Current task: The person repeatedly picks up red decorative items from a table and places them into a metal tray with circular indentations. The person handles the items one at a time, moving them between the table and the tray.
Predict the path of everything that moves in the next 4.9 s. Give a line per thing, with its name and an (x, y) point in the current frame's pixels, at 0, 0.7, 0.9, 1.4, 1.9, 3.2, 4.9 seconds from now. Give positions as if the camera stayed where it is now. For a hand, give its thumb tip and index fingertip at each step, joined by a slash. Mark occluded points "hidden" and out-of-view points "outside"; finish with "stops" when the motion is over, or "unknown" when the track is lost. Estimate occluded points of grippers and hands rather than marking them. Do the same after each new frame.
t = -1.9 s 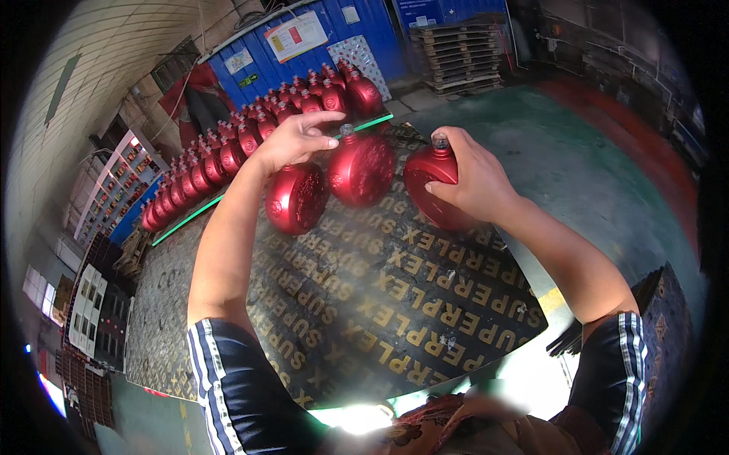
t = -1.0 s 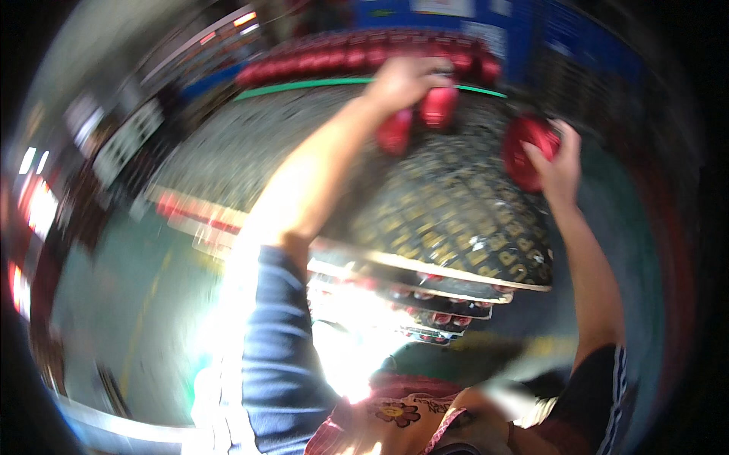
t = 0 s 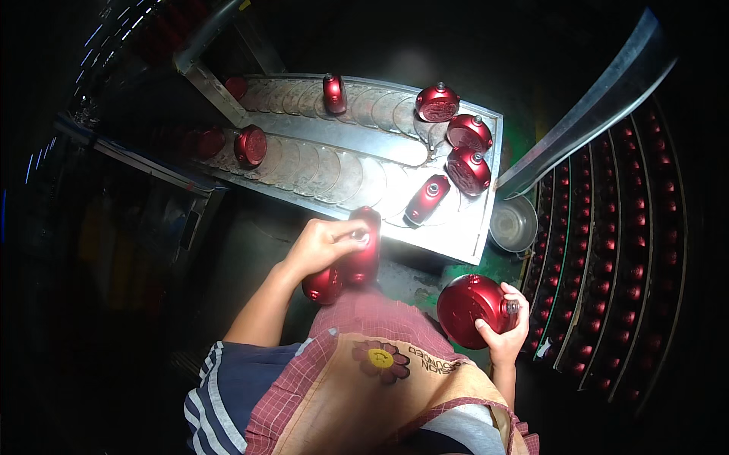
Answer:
round red bottle: (322, 283) (296, 188) (296, 172) (316, 83) (311, 71) (279, 67) hidden
round red bottle: (361, 247) (308, 126) (325, 96) (325, 96) (325, 96) (325, 96) hidden
round red bottle: (475, 309) (387, 181) (396, 191) (431, 204) (430, 156) (430, 156) hidden
left hand: (362, 247)/(366, 231) (332, 171)/(337, 161) (325, 157)/(334, 145) (333, 61)/(339, 60) (309, 67)/(314, 61) (338, 180)/(317, 161) (675, 192)/(674, 198)
right hand: (480, 323)/(508, 296) (378, 184)/(401, 177) (386, 196)/(410, 181) (425, 205)/(453, 198) (439, 135)/(453, 123) (472, 244)/(484, 234) outside

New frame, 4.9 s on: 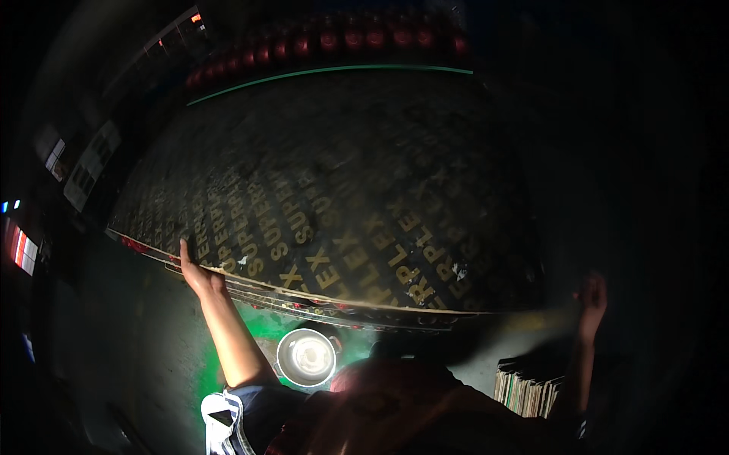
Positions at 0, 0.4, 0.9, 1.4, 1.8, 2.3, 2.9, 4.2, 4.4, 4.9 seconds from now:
black plywood sheet with gold lettering: (330, 193) (347, 194) (372, 195) (362, 183) (389, 175) (477, 180) (539, 242) (469, 228) (474, 232) (466, 232)
left hand: (183, 240)/(195, 230) (161, 245)/(172, 235) (307, 216)/(312, 202) (318, 206)/(325, 198) (338, 200)/(347, 194) (394, 197)/(404, 198) (424, 208)/(430, 215) (394, 130)/(391, 132) (396, 136)/(392, 138) (394, 127)/(389, 128)
right hand: (591, 286)/(592, 273) (527, 150)/(524, 157) (491, 117)/(501, 124) (499, 116)/(512, 128) (514, 119)/(534, 130) (580, 194)/(585, 206) (638, 385)/(634, 387) (411, 284)/(417, 282) (422, 293)/(426, 290) (424, 277)/(422, 279)

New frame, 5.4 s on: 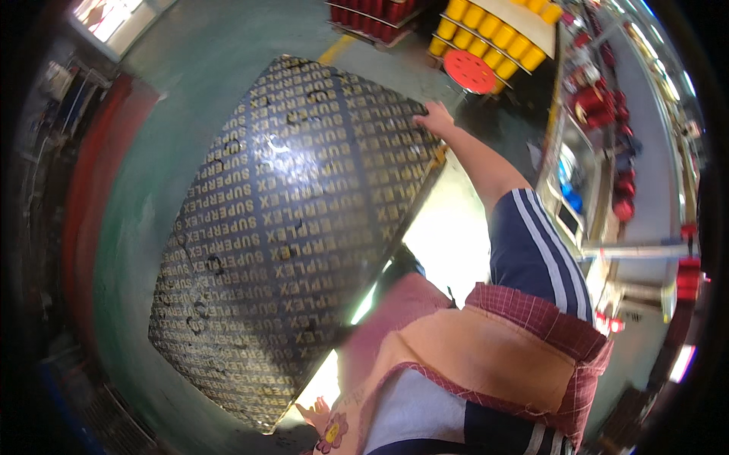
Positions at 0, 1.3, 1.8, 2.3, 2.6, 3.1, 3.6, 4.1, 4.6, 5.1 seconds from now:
black plywood sheet with gold lettering: (290, 227) (260, 282) (248, 353) (248, 353) (248, 353) (248, 353) hidden hidden hidden hidden
left hand: (293, 400)/(303, 402) (298, 352)/(295, 356) (350, 427)/(346, 422) outside outside outside outside outside outside outside
right hand: (413, 120)/(423, 104) (386, 115)/(382, 99) (277, 377)/(265, 373) outside outside outside outside outside outside outside

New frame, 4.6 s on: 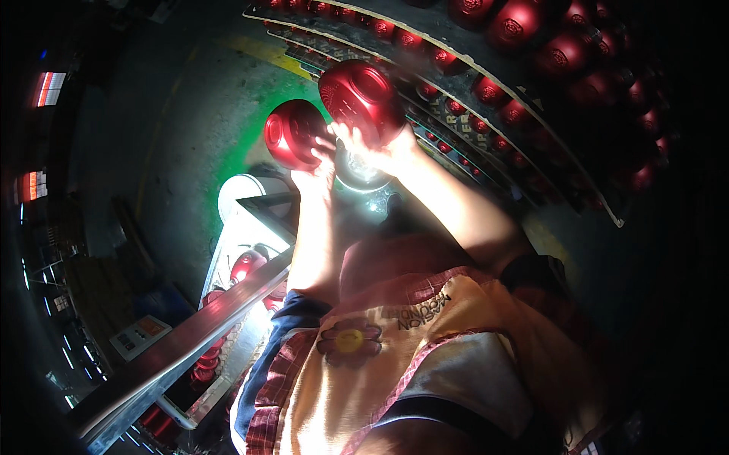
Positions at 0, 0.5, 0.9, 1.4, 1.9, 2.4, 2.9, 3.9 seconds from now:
round red bottle: (296, 134) (361, 179) (355, 307) (242, 328) (224, 274) (222, 287) stops
round red bottle: (361, 102) (423, 173) (399, 289) (290, 337) (301, 327) (228, 283) (218, 299) (213, 340)
left hand: (294, 144)/(316, 121) (322, 228)/(336, 209) (325, 363)/(318, 345) (227, 382)/(212, 380) (216, 316)/(199, 317) (254, 394)/(244, 393) (258, 379)/(246, 388) (268, 370)/(251, 368)
right hand: (380, 95)/(347, 96) (433, 149)/(387, 156) (415, 268)/(390, 252) (304, 342)/(288, 338) (321, 330)/(296, 326) (239, 266)/(217, 259) (225, 277)/(203, 273) (244, 364)/(227, 356)

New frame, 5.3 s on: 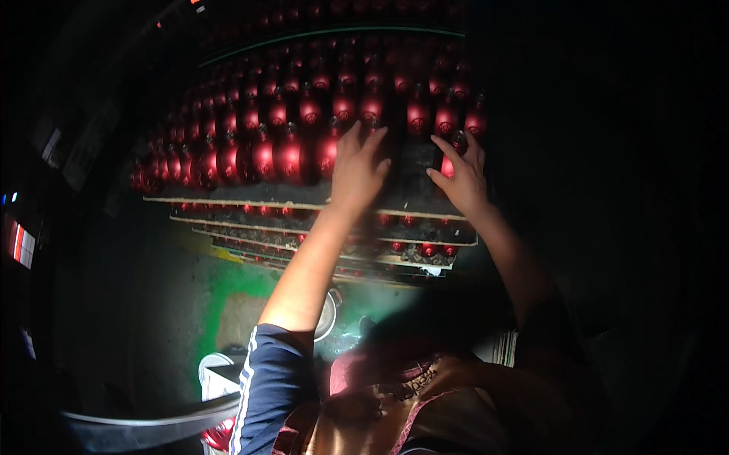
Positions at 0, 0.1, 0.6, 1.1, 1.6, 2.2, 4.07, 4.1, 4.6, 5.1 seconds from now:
round red bottle: (367, 162) (373, 151) (363, 182) (243, 300) (228, 303) (302, 241) (420, 152) stops
round red bottle: (452, 160) (460, 159) (457, 178) (292, 246) (256, 261) (440, 196) (459, 161) stops
round red bottle: hidden hidden hidden hidden hidden (411, 130) (407, 129) (408, 128) (340, 130) (245, 267)
round red bottle: (475, 118) (475, 118) (475, 118) (475, 118) (475, 118) (475, 118) (464, 144) (467, 144) (471, 153) (297, 211)
left hand: (383, 166)/(382, 133) (389, 162)/(393, 129) (371, 196)/(361, 170) (232, 309)/(244, 293) (223, 309)/(234, 292) (278, 237)/(275, 221) (410, 134)/(410, 117) (410, 132)/(412, 116) (321, 123)/(308, 108) (241, 276)/(253, 262)
right hand: (434, 174)/(436, 139) (445, 177)/(444, 143) (468, 182)/(474, 157) (300, 260)/(284, 252) (269, 252)/(248, 265) (452, 193)/(453, 169) (466, 145)/(471, 127) (470, 144)/(475, 126) (500, 141)/(484, 123) (301, 208)/(280, 212)

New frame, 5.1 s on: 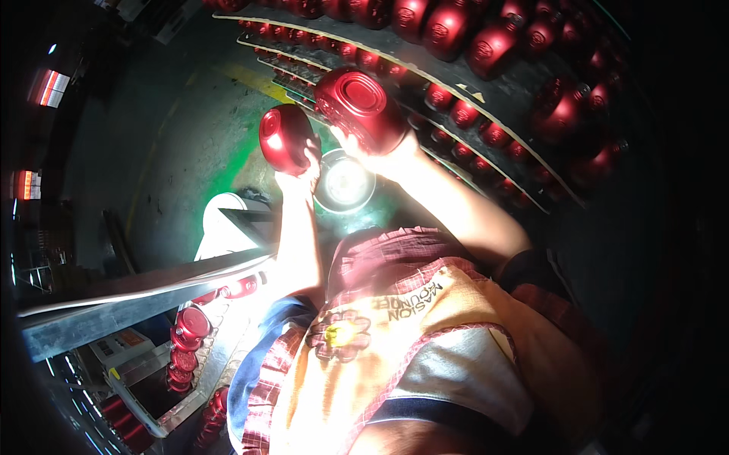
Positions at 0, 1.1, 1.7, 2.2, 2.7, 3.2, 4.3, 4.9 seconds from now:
round red bottle: (287, 139) (353, 130) (402, 144) (525, 93) (542, 81) (536, 76) (539, 87) (539, 87)
round red bottle: (359, 108) (684, 217) (642, 123) (642, 125) (664, 122) stops
left hand: (279, 149)/(299, 133) (320, 109)/(338, 87) (382, 123)/(366, 92) (519, 98)/(530, 69) (548, 94)/(557, 68) (536, 102)/(554, 73) (536, 95)/(553, 69) (511, 64)/(531, 38)
right hand: (369, 102)/(339, 96) (694, 243)/(699, 212) (620, 116)/(632, 105) (607, 122)/(622, 104) (595, 91)/(604, 68) (584, 90)/(596, 69) (607, 101)/(611, 78) (578, 89)/(586, 70)

